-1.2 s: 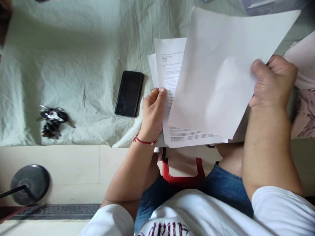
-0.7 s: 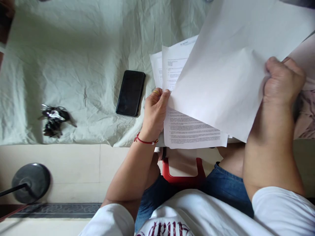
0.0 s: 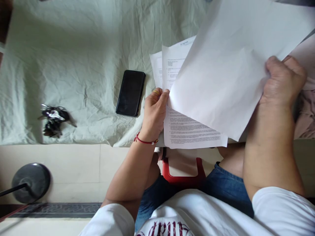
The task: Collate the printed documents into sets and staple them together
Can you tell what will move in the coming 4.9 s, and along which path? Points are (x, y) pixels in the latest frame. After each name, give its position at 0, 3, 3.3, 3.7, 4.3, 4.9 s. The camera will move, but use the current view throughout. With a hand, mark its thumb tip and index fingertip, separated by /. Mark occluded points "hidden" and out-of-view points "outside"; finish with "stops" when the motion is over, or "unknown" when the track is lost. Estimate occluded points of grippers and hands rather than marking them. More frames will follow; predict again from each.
stack of white printed papers: (219, 77) (216, 79) (215, 79) (215, 79) (218, 81) (209, 92)
right hand: (263, 67)/(266, 65) (256, 67)/(262, 69) (255, 66)/(263, 69) (255, 67)/(264, 70) (257, 67)/(263, 68) (242, 67)/(245, 75)

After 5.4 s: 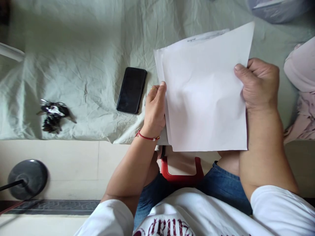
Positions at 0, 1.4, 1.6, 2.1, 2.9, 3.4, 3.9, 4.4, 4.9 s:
stack of white printed papers: (206, 93) (253, 12) (252, 27) (231, 33) (228, 84) (242, 1) outside (204, 79) (213, 110)
left hand: (166, 80)/(162, 95) (180, 85)/(171, 74) (189, 103)/(182, 78) (186, 107)/(184, 82) (185, 94)/(176, 88) unknown

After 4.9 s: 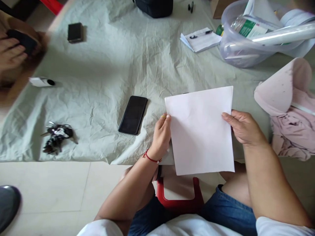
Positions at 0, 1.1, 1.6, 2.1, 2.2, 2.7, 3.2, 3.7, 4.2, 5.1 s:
stack of white printed papers: (202, 131) (200, 147) (200, 149) stops
left hand: (171, 114)/(172, 121) (186, 124)/(182, 135) (186, 125)/(182, 136) (189, 123)/(181, 137) (190, 123)/(181, 136) (189, 124)/(182, 136) (191, 124)/(181, 136) (191, 124)/(180, 136) (189, 124)/(181, 135) (188, 124)/(181, 135)
right hand: (220, 114)/(218, 120) (200, 116)/(195, 113) (195, 119)/(191, 116) (199, 116)/(190, 115) (196, 116)/(189, 115) (194, 115)/(193, 121) (198, 115)/(198, 122) (198, 113)/(192, 117) stops

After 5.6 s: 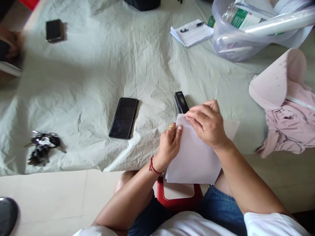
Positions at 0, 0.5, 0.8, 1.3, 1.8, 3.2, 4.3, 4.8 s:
stack of white printed papers: (196, 152) (196, 151) (197, 151) (194, 149) (196, 158) (195, 150) (190, 138) (192, 161)
left hand: (182, 125)/(176, 136) (183, 125)/(177, 137) (183, 126)/(176, 139) (178, 120)/(175, 133) (181, 121)/(174, 133) (178, 133)/(177, 141) (167, 124)/(162, 129) (177, 134)/(175, 143)
right hand: (187, 115)/(184, 117) (186, 115)/(184, 116) (184, 116)/(179, 114) (194, 113)/(191, 114) (195, 114)/(195, 120) (206, 109)/(208, 116) (219, 110)/(223, 111) (214, 110)/(215, 113)

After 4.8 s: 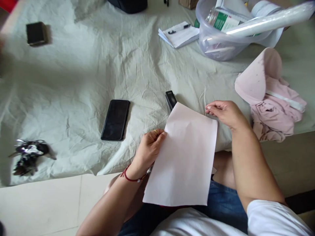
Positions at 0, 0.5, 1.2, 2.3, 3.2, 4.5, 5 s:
stack of white printed papers: (184, 156) (184, 156) (205, 154) (202, 148) (203, 148) (197, 142) (181, 122)
left hand: (169, 132)/(168, 140) (171, 135)/(172, 144) (176, 125)/(178, 134) (174, 127)/(175, 133) (173, 127)/(173, 133) (176, 131)/(178, 135) (150, 109)/(151, 112)
right hand: (203, 107)/(205, 110) (192, 112)/(194, 118) (189, 119)/(196, 120) (187, 111)/(194, 113) (189, 115)/(175, 108) (245, 96)/(237, 95) (197, 110)/(198, 107)

